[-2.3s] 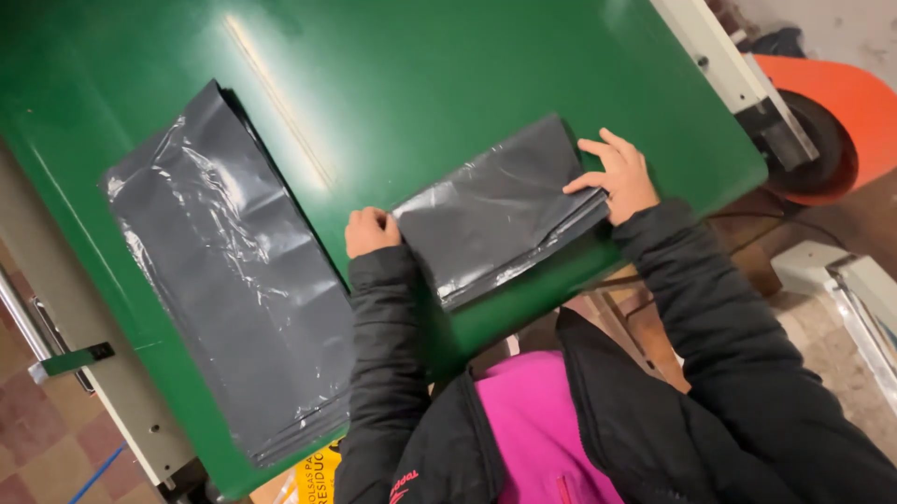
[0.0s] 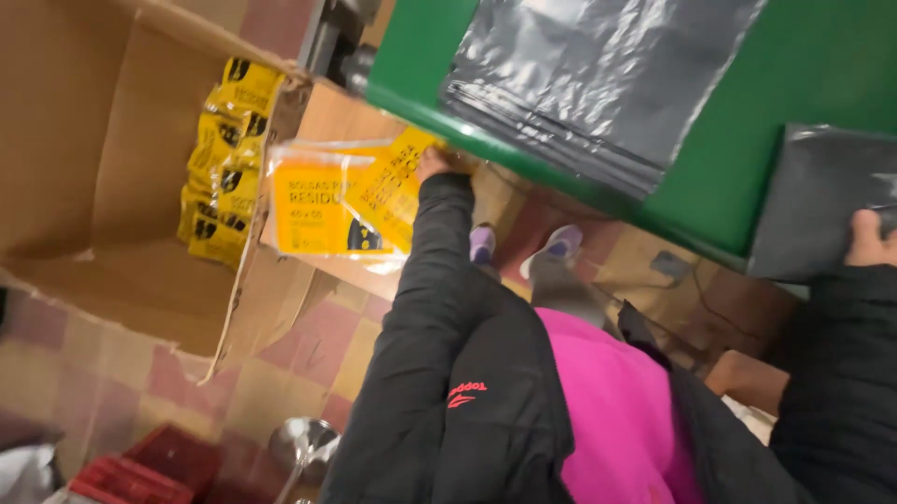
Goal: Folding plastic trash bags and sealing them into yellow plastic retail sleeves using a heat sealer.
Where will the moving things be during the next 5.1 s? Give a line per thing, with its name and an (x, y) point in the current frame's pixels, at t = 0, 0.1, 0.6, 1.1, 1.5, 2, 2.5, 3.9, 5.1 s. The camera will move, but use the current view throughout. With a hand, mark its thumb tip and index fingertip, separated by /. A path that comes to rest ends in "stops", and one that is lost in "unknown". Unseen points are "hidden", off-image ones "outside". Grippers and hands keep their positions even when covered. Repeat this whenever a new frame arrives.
black trash bag bundle: (827, 203) (821, 204) (790, 283) (841, 267) (754, 245) (708, 229) (853, 412) hidden hidden
yellow retail sleeve: (392, 189) (391, 178) (795, 66) (876, 81) outside (798, 116) (886, 361) (764, 441) (756, 452)
white heat sealer arm: (852, 490) (852, 490) (852, 490) (852, 490) (852, 490) (852, 490) (852, 490) (852, 490) (772, 465)
left hand: (463, 148)/(449, 137) (469, 156)/(457, 144) (790, 161)/(787, 150) (842, 160)/(835, 150) (895, 195)/outside (680, 157)/(679, 149) (714, 369)/(736, 364) (832, 399)/(837, 383) (786, 404)/(785, 390)
right hand: (865, 220)/(865, 215) (850, 219)/(862, 231) (847, 298)/(859, 278) (873, 290)/(881, 280) (803, 220)/(825, 213) (812, 218)/(796, 225) outside (824, 491)/(804, 496) (862, 496)/outside

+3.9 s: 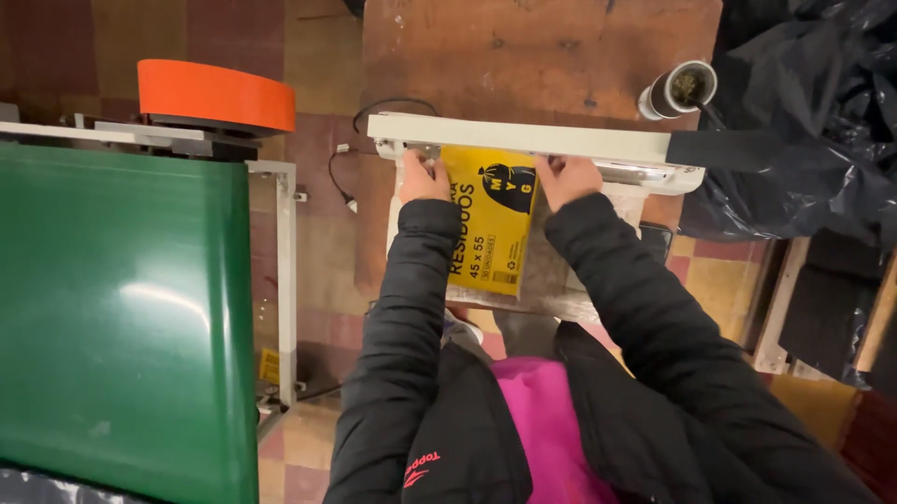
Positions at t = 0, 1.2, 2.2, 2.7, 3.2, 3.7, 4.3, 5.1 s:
yellow retail sleeve: (488, 220) (499, 228) (486, 218) (489, 210) (497, 190) (356, 378) outside hidden
white heat sealer arm: (568, 143) (545, 157) (539, 151) (538, 145) (505, 130) (515, 201) stops
left hand: (440, 161)/(424, 157) (447, 203)/(435, 201) (450, 223)/(427, 219) (484, 213)/(438, 195) (474, 188)/(458, 176) (364, 404)/(344, 381) outside outside
right hand: (536, 162)/(551, 174) (521, 146)/(546, 139) (518, 139)/(542, 138) (513, 132)/(539, 133) (489, 115)/(516, 112) (343, 339)/(333, 327) outside (299, 381)/(302, 368)

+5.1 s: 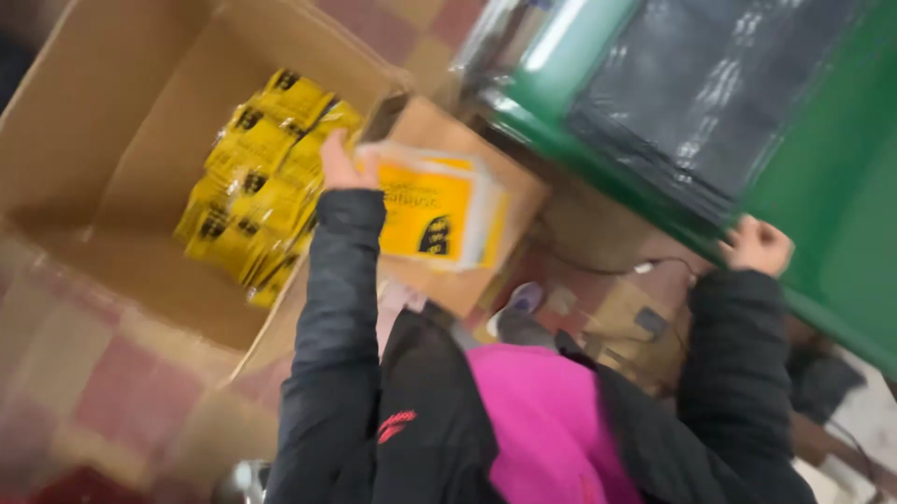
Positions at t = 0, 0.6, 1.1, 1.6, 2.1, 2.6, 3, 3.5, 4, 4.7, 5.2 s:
black trash bag bundle: (715, 91) (668, 24) (708, 36) (702, 51) (714, 78) (704, 112) (713, 114) (683, 140) (677, 174) (721, 184) (714, 211)
yellow retail sleeve: (418, 210) (418, 210) (418, 210) (418, 210) (418, 210) (418, 210) (418, 210) (418, 210) (418, 210) (400, 137) outside
left hand: (374, 152)/(341, 132) (590, 176)/(616, 120) (676, 8)/(664, 7) outside/(650, 3) outside (725, 125)/(738, 62) (657, 175)/(650, 165) (687, 83)/(650, 65) (588, 134)/(585, 131) (435, 150)/(435, 152) (721, 101)/(719, 99)
right hand: (747, 217)/(752, 218) (652, 161)/(645, 176) (890, 18)/(883, 33) outside (845, 100)/(846, 76) (749, 79)/(793, 35) (701, 171)/(723, 116) (741, 164)/(719, 166) (735, 148)/(745, 138) (765, 166)/(769, 164) (782, 203)/(776, 189)

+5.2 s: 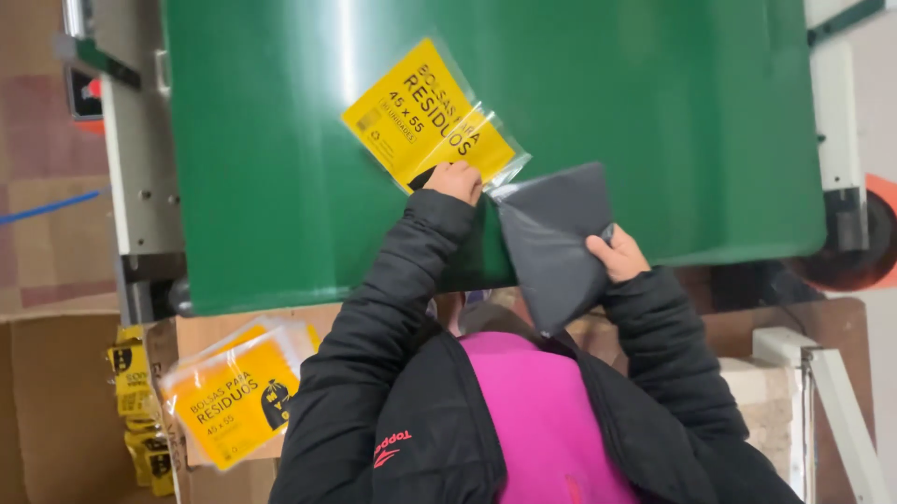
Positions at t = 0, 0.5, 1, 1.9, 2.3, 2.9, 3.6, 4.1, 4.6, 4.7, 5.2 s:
black trash bag bundle: (556, 245) (501, 257) (496, 284) (486, 265) (592, 269) outside hidden hidden hidden hidden hidden
yellow retail sleeve: (428, 123) (455, 121) (455, 139) (467, 165) (599, 240) outside (770, 416) (782, 415) (778, 414) (780, 415) (813, 433)
white heat sealer arm: (845, 413) (845, 413) (845, 413) (845, 413) (845, 413) (845, 413) (845, 413) (845, 413) (845, 413) outside (888, 441)
left hand: (480, 185)/(476, 185) (502, 181)/(499, 176) (522, 189)/(523, 188) (430, 250)/(431, 247) (519, 282)/(518, 275) outside (805, 349)/(792, 343) (792, 343)/(779, 335) (792, 345)/(783, 341) (794, 347)/(782, 343) (820, 368)/(807, 361)
right hand: (590, 238)/(581, 221) (520, 243)/(521, 213) (504, 250)/(508, 220) (532, 225)/(531, 229) (673, 249)/(671, 259) outside (805, 428)/(802, 429) (839, 428)/(827, 427) outside outside (858, 407)/(872, 413)

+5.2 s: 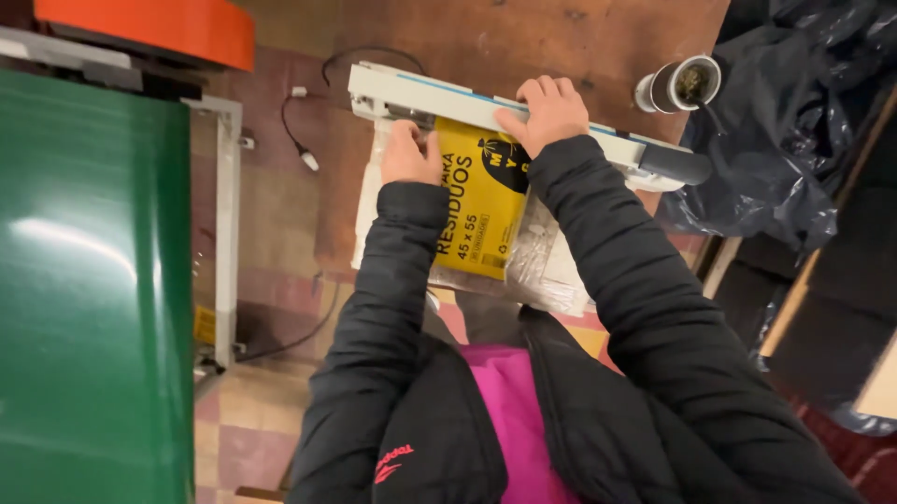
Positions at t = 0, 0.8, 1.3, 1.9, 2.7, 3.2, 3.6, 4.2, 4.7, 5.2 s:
yellow retail sleeve: (479, 199) (475, 202) (478, 203) (486, 197) (482, 174) (427, 212) (335, 374) outside hidden hidden
white heat sealer arm: (533, 123) (533, 121) (533, 121) (536, 117) (543, 93) (537, 93) hidden hidden hidden (584, 182)
left hand: (433, 132)/(417, 141) (412, 217)/(406, 219) (414, 223)/(408, 227) (476, 196)/(438, 167) (468, 181)/(422, 158) (416, 239)/(404, 214) (349, 422)/(316, 409) outside outside (290, 495)/outside
right hand: (499, 115)/(521, 100) (503, 119)/(521, 106) (506, 122)/(523, 108) (507, 121)/(521, 102) (502, 91)/(523, 75) (475, 144)/(476, 118) (313, 300)/(313, 298) (275, 502)/(257, 497) (348, 415)/(340, 401) (328, 437)/(307, 426)

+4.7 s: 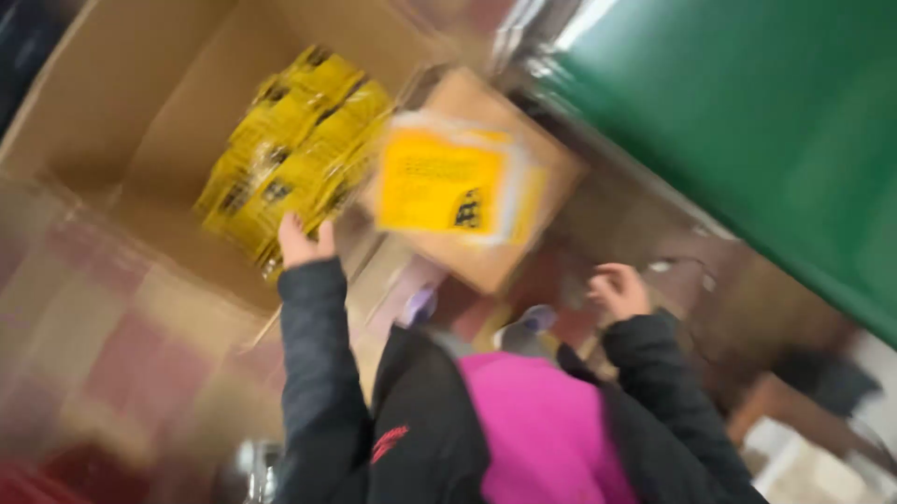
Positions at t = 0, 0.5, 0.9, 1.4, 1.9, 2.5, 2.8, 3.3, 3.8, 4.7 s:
black trash bag bundle: hidden outside outside outside (765, 9) (784, 36) (782, 65) (779, 107) (754, 135) (689, 154)
left hand: (327, 223)/(289, 211) (617, 251)/(641, 198) (600, 69)/(627, 18) (619, 63)/outside (636, 51)/(630, 45) (676, 36)/(652, 39) (653, 53)/(643, 44) (725, 116)/(763, 69) (650, 200)/(643, 201) (613, 138)/(610, 126)
right hand: (597, 280)/(600, 269) (646, 284)/(672, 269) (645, 162)/(695, 113) (670, 48)/(686, 14) (768, 156)/(764, 149) (853, 0)/outside (833, 139)/(845, 112) (729, 97)/(784, 59) (648, 217)/(658, 180) (720, 165)/(734, 160)

